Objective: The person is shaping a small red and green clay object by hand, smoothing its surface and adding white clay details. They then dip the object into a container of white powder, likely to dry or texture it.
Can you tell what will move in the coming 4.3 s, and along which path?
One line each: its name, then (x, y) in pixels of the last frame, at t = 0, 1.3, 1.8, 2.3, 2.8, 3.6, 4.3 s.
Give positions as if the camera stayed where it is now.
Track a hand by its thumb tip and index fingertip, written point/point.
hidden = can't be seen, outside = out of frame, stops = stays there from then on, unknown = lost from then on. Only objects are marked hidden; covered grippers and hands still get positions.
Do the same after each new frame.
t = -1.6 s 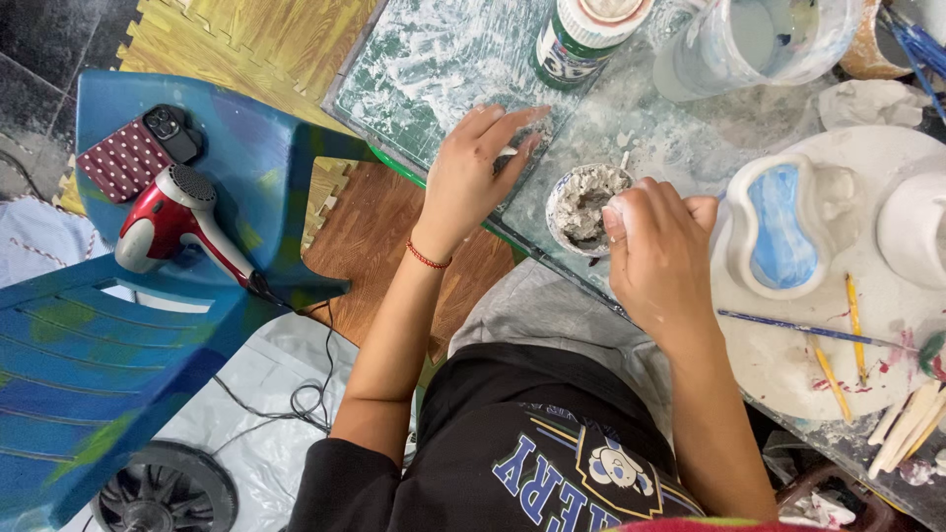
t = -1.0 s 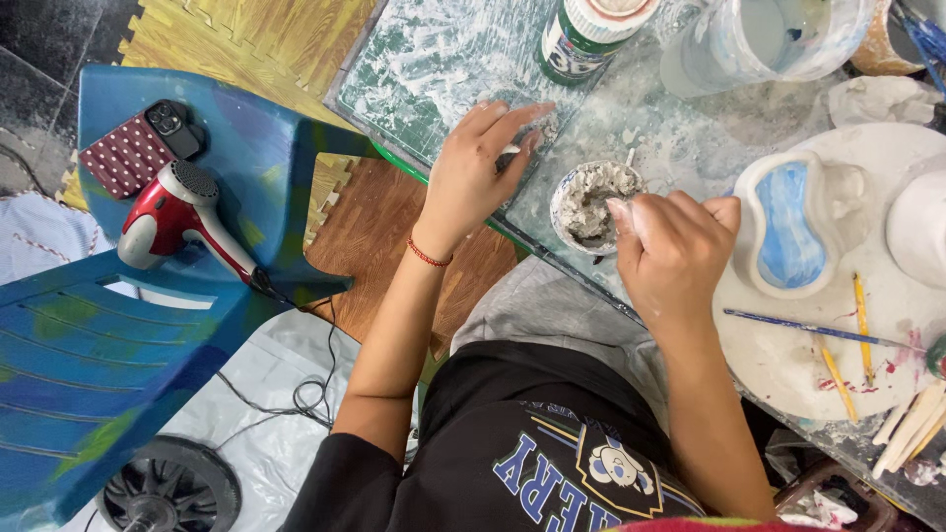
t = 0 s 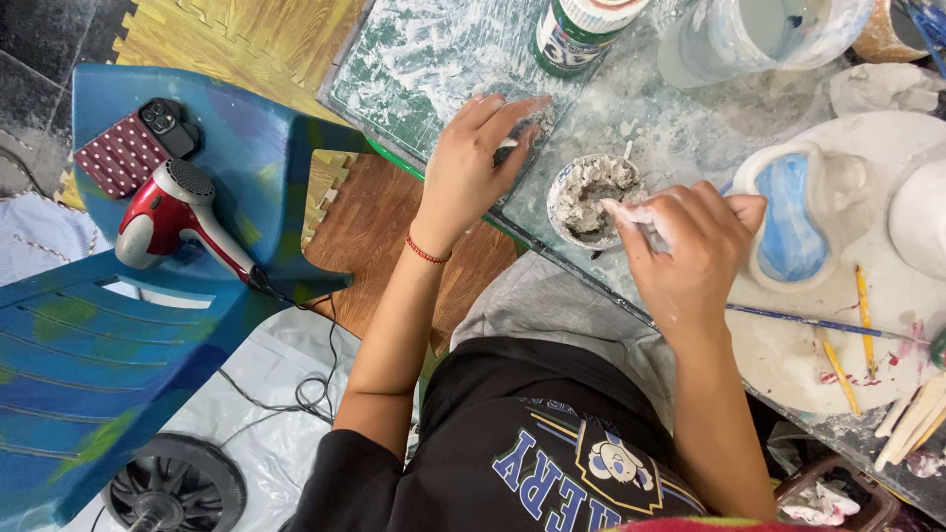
small clay piece with white stem: (507, 145) (519, 147) (520, 142) (544, 236) (564, 263) (553, 258) (496, 157)
left hand: (531, 133)/(541, 100) (534, 142)/(556, 112) (537, 141)/(542, 121) (595, 231)/(604, 208) (611, 241)/(627, 217) (607, 229)/(610, 216) (540, 136)/(544, 112)
right hand: (609, 206)/(635, 227) (618, 226)/(627, 210) (622, 214)/(625, 198) (615, 229)/(616, 207) (630, 230)/(624, 226) (632, 226)/(634, 216) (607, 222)/(611, 221)

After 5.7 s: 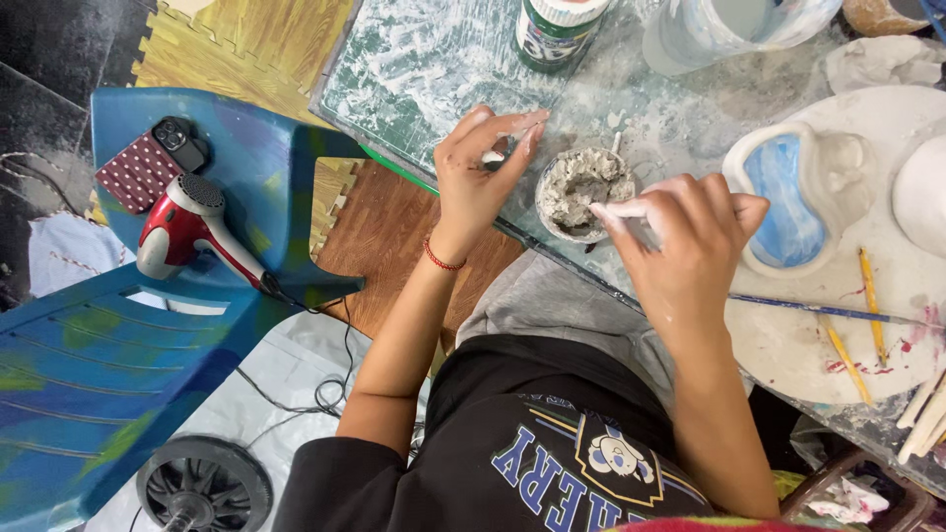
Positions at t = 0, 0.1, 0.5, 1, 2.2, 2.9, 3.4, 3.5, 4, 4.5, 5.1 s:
small clay piece with white stem: (494, 154) (495, 154) (495, 151) (510, 217) (492, 150) stops
left hand: (537, 131)/(539, 111) (538, 133)/(539, 113) (538, 130)/(537, 109) (568, 199)/(575, 179) (517, 129)/(527, 106) (524, 121)/(531, 104) stops
right hand: (600, 214)/(619, 211) (602, 212)/(609, 206) (606, 206)/(618, 207) (590, 222)/(606, 198) (605, 212)/(617, 208) (596, 215)/(603, 197) (601, 215)/(612, 208) (605, 212)/(613, 205) (611, 210)/(616, 200) (607, 216)/(615, 219) (605, 220)/(612, 219)

